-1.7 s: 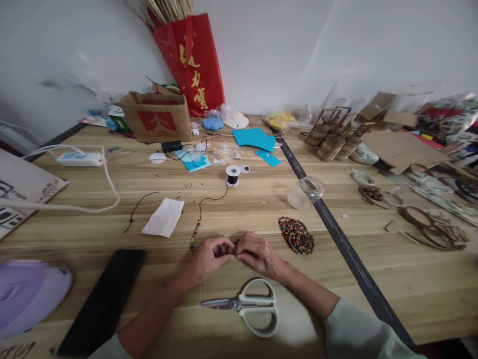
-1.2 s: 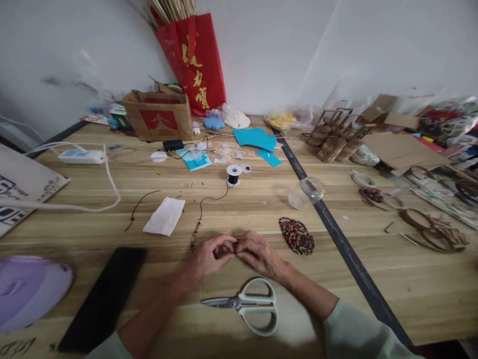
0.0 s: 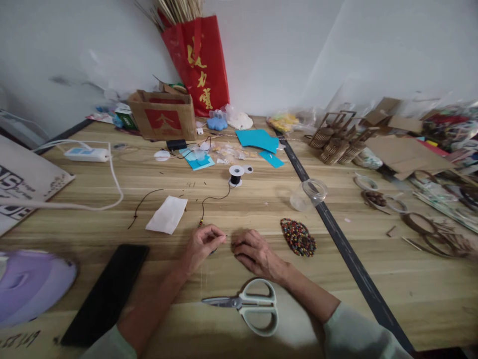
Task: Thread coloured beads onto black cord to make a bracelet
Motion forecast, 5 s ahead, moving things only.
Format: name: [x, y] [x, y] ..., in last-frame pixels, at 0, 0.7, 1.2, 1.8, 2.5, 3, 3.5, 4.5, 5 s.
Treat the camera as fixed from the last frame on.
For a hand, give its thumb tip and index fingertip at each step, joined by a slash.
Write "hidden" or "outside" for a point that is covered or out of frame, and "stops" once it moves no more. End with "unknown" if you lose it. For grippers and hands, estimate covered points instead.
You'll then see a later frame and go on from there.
black cord strung with coloured beads: [199, 226] [195, 239] stops
left hand: [226, 237]/[223, 240] [231, 252]/[233, 256] [231, 252]/[232, 256] [231, 252]/[232, 257] [231, 252]/[232, 257] [232, 253]/[235, 255] [231, 253]/[234, 255] [231, 253]/[235, 254] [233, 259]/[237, 252]

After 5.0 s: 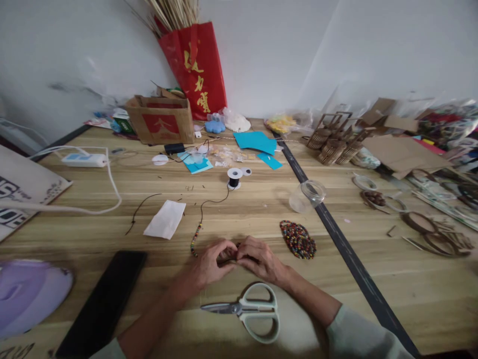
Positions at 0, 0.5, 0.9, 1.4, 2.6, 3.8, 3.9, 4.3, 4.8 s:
left hand: [232, 264]/[236, 256] [224, 241]/[229, 243] [236, 258]/[237, 259] [233, 256]/[235, 260] [231, 247]/[232, 249] [233, 259]/[233, 262] [233, 260]/[233, 262] [234, 259]/[237, 259] [233, 258]/[236, 259]

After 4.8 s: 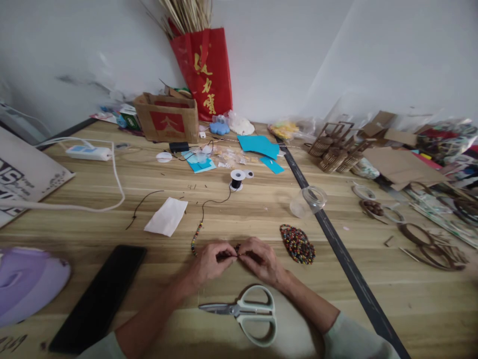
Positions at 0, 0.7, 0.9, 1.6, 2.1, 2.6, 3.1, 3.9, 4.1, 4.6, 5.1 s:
left hand: [233, 258]/[236, 260] [231, 255]/[232, 259] [232, 255]/[232, 260] [231, 256]/[232, 260] [231, 256]/[233, 260] [231, 256]/[232, 260] [231, 257]/[234, 261] [231, 257]/[235, 258] [232, 258]/[236, 258] [226, 240]/[232, 244] [232, 253]/[236, 248]

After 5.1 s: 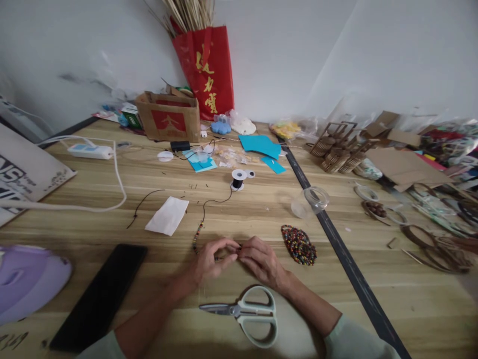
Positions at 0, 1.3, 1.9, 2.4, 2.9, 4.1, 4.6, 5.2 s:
left hand: [233, 253]/[237, 249] [234, 256]/[237, 257] [234, 256]/[237, 257] [233, 258]/[237, 255] [234, 253]/[236, 256] [235, 254]/[237, 258] stops
right hand: [243, 261]/[237, 258] [257, 261]/[256, 260] [246, 260]/[245, 263] [247, 260]/[245, 261] [248, 258]/[244, 261] [247, 259]/[247, 263] [243, 258]/[241, 261] [242, 259]/[242, 261]

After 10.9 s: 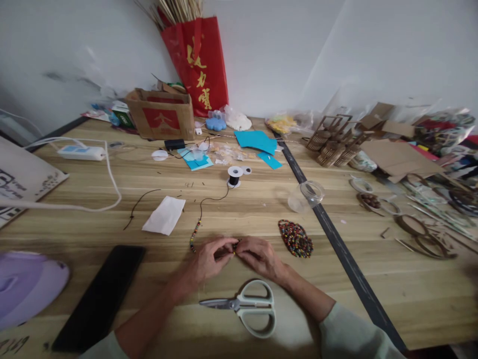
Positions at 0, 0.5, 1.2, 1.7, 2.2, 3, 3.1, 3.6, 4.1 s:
black cord strung with coloured beads: [192, 240] [201, 251] [193, 240] [192, 241] [192, 240] [197, 226] stops
left hand: [231, 253]/[238, 244] [200, 224]/[214, 226] [231, 247]/[234, 248] [233, 253]/[236, 256] [232, 248]/[234, 249] [225, 240]/[224, 244] [223, 239]/[222, 243] [222, 237]/[221, 241] [225, 239]/[223, 244]

